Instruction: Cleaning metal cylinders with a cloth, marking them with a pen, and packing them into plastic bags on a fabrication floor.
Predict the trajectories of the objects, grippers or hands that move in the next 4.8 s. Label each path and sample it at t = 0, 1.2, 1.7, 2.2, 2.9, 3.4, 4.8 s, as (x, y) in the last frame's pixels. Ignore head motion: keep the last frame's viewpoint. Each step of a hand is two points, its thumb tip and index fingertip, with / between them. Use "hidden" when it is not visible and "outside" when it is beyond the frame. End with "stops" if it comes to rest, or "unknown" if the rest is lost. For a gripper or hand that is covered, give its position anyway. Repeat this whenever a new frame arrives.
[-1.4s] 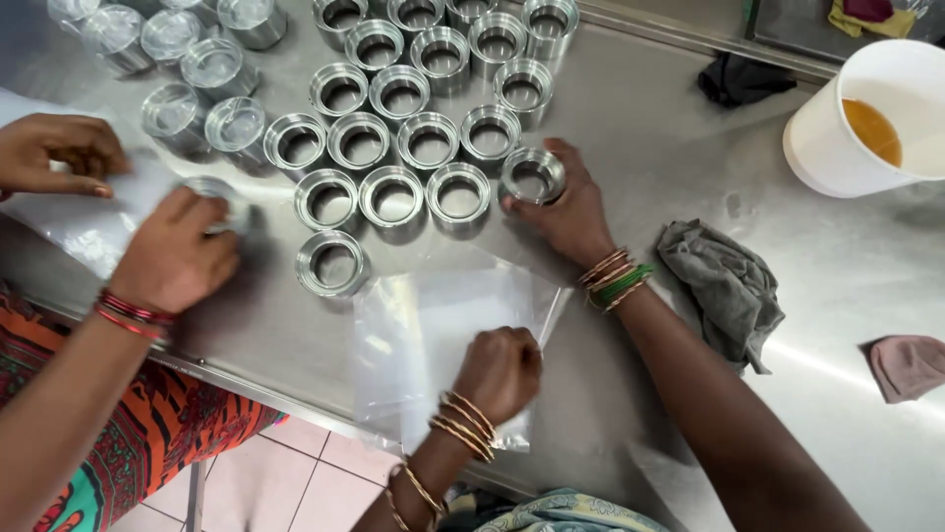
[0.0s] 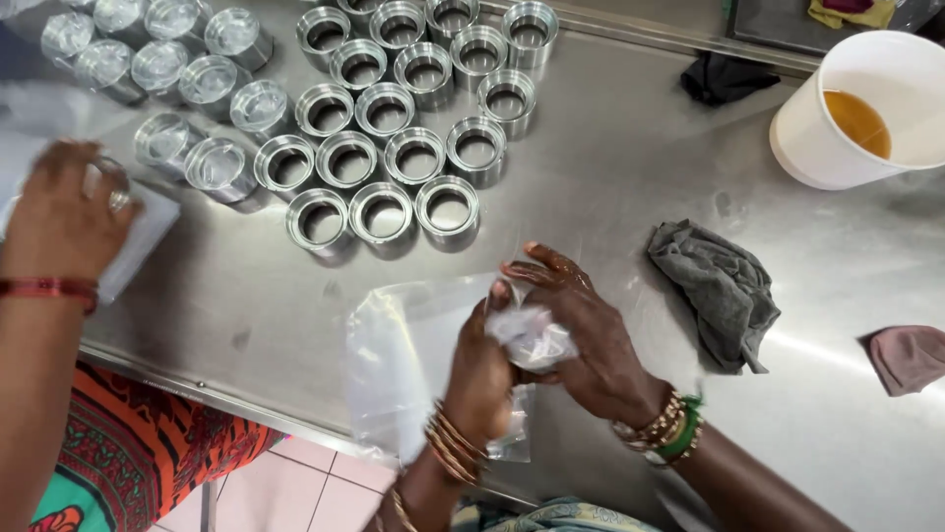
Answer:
steel cylinder: (537, 340) (523, 229) stops
steel cylinder: (475, 149) (493, 126) (518, 334) (468, 317) (401, 293) (327, 287) (327, 287)
steel cylinder: (447, 211) (447, 211) (447, 211) (447, 211) (447, 211) (437, 205) (484, 342)
clear plastic bag: (529, 331) (531, 220) stops
clear plastic bag: hidden (450, 344) (469, 365) (535, 352) (421, 298) (327, 287) (327, 287)
clear plastic bag: hidden hidden hidden hidden hidden (437, 369) (502, 304)
left hand: (508, 324)/(523, 282) (510, 362)/(501, 372) (483, 338)/(487, 353) (484, 364)/(485, 373) (411, 317)/(383, 278) (520, 403)/(492, 347) (499, 352)/(466, 301)
right hand: (531, 308)/(536, 280) (487, 159)/(498, 101) (513, 317)/(517, 302) (507, 381)/(488, 290) (457, 318)/(438, 272) (433, 241)/(450, 163) (523, 310)/(505, 280)

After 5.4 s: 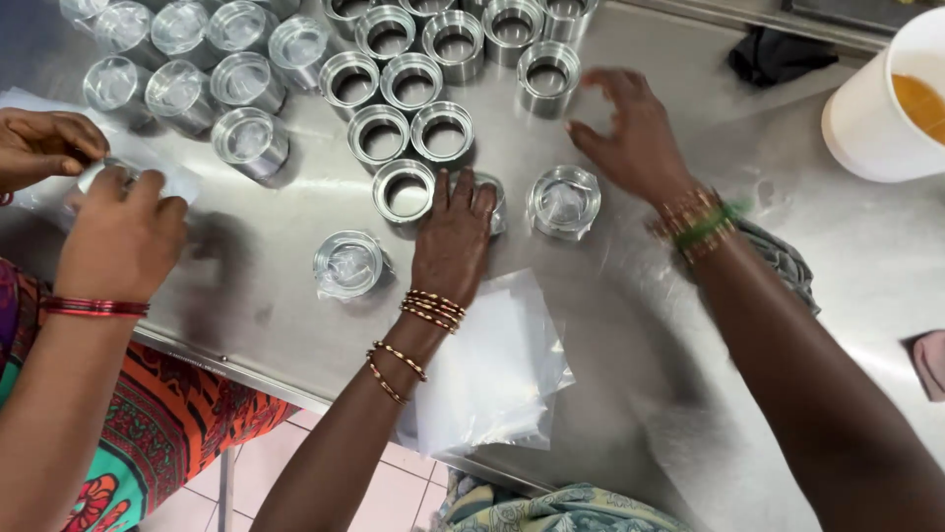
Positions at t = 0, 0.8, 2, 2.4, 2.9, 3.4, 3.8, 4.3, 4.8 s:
steel cylinder: (484, 204) (469, 237) stops
steel cylinder: (548, 77) (602, 237) hidden (511, 364) (430, 286) (421, 286) stops
steel cylinder: (442, 134) (442, 134) (442, 134) (442, 134) (442, 134) (435, 152) (540, 166) (502, 389) (464, 439)
clear plastic bag: (484, 204) (469, 237) stops
clear plastic bag: hidden (473, 363) (511, 398) (525, 334) (430, 287) (421, 286) stops
clear plastic bag: hidden hidden hidden hidden hidden hidden (467, 384) (477, 405) (496, 430)
left hand: (475, 229)/(479, 195) (540, 390)/(528, 370) (467, 353)/(467, 382) (493, 364)/(495, 316) (420, 311)/(427, 268) (513, 438)/(491, 368) (494, 421)/(495, 422) (463, 369)/(478, 402) (439, 378)/(444, 420)
right hand: (568, 140)/(579, 93) (649, 224)/(598, 209) (556, 381)/(562, 269) (529, 338)/(532, 297) (501, 249)/(487, 207) (430, 188)/(438, 112) (583, 144)/(540, 128) (527, 343)/(505, 339) (514, 369)/(525, 304)

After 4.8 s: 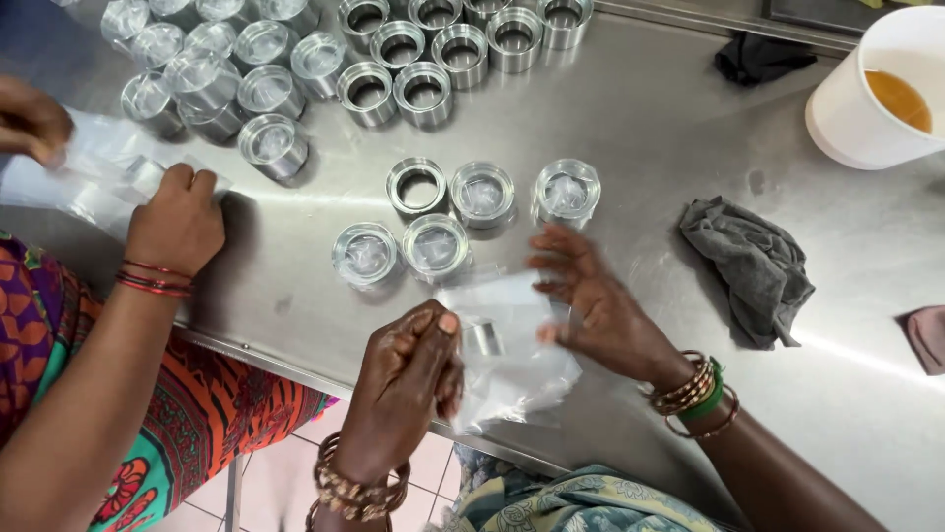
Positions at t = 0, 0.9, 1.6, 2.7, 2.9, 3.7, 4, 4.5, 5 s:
steel cylinder: (481, 338) (389, 321) (345, 304) stops
steel cylinder: (416, 189) (416, 189) (432, 125) (502, 312) (503, 321) (456, 192) (394, 143) (378, 138) (378, 138)
steel cylinder: (514, 37) (514, 37) (514, 37) (514, 37) (514, 37) (514, 37) (517, 39) (515, 54) (579, 176)
clear plastic bag: (509, 340) (414, 309) (346, 305) stops
clear plastic bag: hidden hidden (484, 340) (502, 337) (516, 312) (482, 198) (394, 143) (378, 138) (378, 138)
left hand: (456, 312)/(460, 352) (415, 333)/(394, 306) (519, 391)/(509, 360) (477, 310)/(479, 337) (483, 312)/(486, 359) (468, 217)/(447, 175) (397, 161)/(388, 124) (542, 387)/(514, 326) (526, 354)/(492, 383)
right hand: (525, 309)/(535, 252) (447, 309)/(421, 280) (447, 165)/(435, 106) (510, 302)/(514, 265) (537, 359)/(539, 225) (507, 227)/(490, 181) (515, 83)/(529, 12) (496, 94)/(527, 13) (622, 131)/(555, 148)

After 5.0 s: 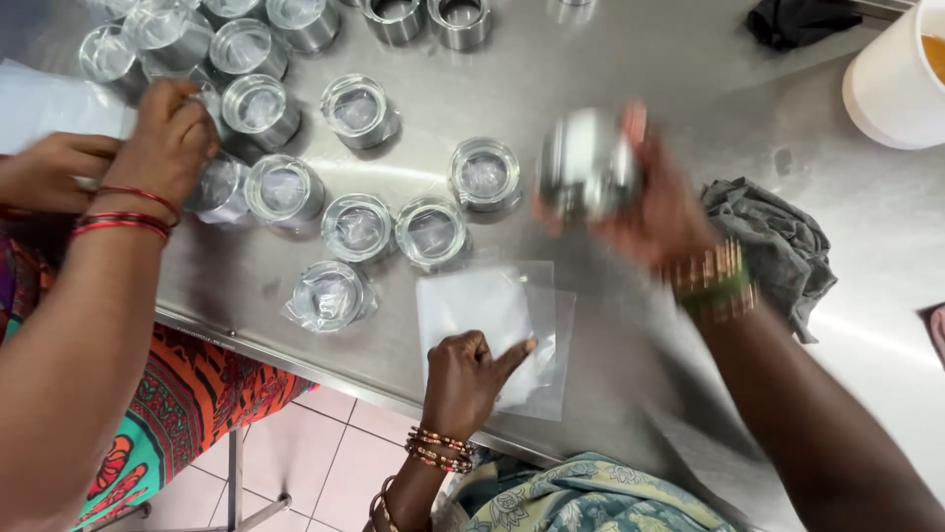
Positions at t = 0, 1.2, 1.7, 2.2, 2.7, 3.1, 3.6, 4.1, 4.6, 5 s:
steel cylinder: (588, 166) (509, 384) (493, 213) (438, 45) (437, 97) stops
steel cylinder: (459, 19) (459, 19) (459, 19) outside (573, 128) (531, 321) (520, 311) (506, 299) (410, 171) (397, 147)
clear plastic bag: (484, 328) (507, 377) (493, 214) (438, 45) (437, 97) stops
clear plastic bag: hidden hidden hidden hidden (500, 338) (496, 349) (508, 377) (504, 265) (410, 170) (397, 147)
left hand: (523, 348)/(488, 377) (440, 336)/(442, 334) (482, 208)/(488, 196) (456, 125)/(448, 81) (517, 385)/(520, 380) (497, 324)/(501, 365) (458, 316)/(460, 366) (489, 281)/(473, 236) (404, 197)/(401, 153) (459, 207)/(428, 164)
right hand: (635, 111)/(559, 129) (497, 312)/(477, 281) (497, 263)/(480, 237) (447, 31)/outside (604, 99)/(551, 107) (562, 283)/(512, 279) (553, 317)/(549, 242) (499, 239)/(480, 232) (547, 70)/(569, 9) (557, 20)/outside

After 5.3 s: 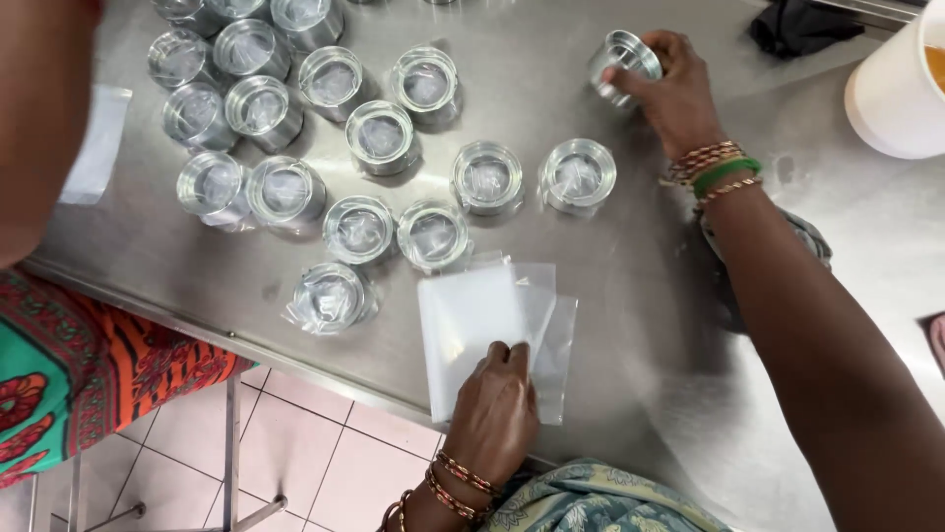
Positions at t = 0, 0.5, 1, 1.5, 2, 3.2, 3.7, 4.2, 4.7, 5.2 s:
steel cylinder: (625, 66) (555, 351) (474, 376) (520, 351) (548, 51) (521, 59) stops
steel cylinder: outside outside outside outside outside (556, 337) (505, 348) (457, 358) (277, 257) (275, 254)
clear plastic bag: (487, 328) (513, 358) (515, 384) (512, 341) (547, 53) (523, 59) stops
clear plastic bag: hidden hidden hidden hidden hidden (515, 354) (501, 340) (444, 335) (277, 258) (275, 254)
left hand: (525, 390)/(515, 345) (502, 334)/(502, 362) (419, 379)/(423, 399) (492, 337)/(501, 288) (519, 83)/(538, 47) (506, 334)/(503, 378) (443, 337)/(443, 386) (415, 318)/(422, 274) (294, 285)/(258, 238) (541, 363)/(510, 306)
right hand: (608, 78)/(641, 42) (573, 312)/(538, 306) (508, 408)/(501, 286) (533, 317)/(517, 279) (588, 29)/outside (597, 305)/(539, 291) (535, 357)/(544, 225) (458, 302)/(445, 267) (465, 22)/outside outside

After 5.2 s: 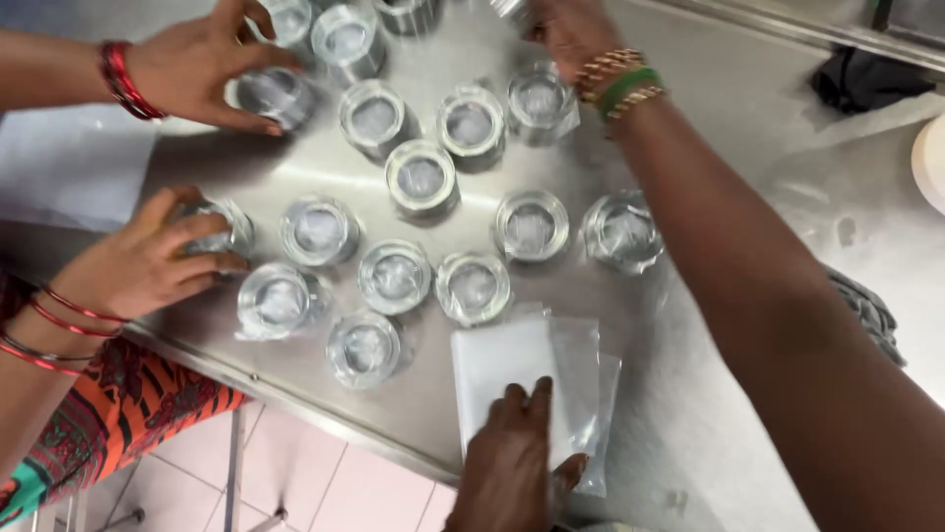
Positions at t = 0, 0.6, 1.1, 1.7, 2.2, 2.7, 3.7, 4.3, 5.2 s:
steel cylinder: (514, 9) (564, 419) (476, 477) (470, 448) (302, 240) (271, 242) stops
steel cylinder: (406, 12) (406, 12) (406, 12) (406, 12) (406, 12) (414, 34) (586, 423) (508, 505) (355, 230)
clear plastic bag: (517, 377) (533, 439) (508, 505) (463, 411) (302, 240) (271, 242) stops
clear plastic bag: hidden hidden hidden hidden hidden hidden (525, 419) (537, 449) (358, 230)
left hand: (555, 436)/(524, 370) (523, 416)/(520, 444) (464, 442)/(461, 465) (471, 422)/(461, 376) (325, 267)/(300, 232) unknown
right hand: outside (596, 387)/(542, 363) (557, 416)/(563, 335) (470, 402)/(459, 375) (439, 156)/(419, 105) (436, 56)/(391, 16) (622, 375)/(563, 349) (582, 474)/(563, 324) (448, 204)/(421, 156)

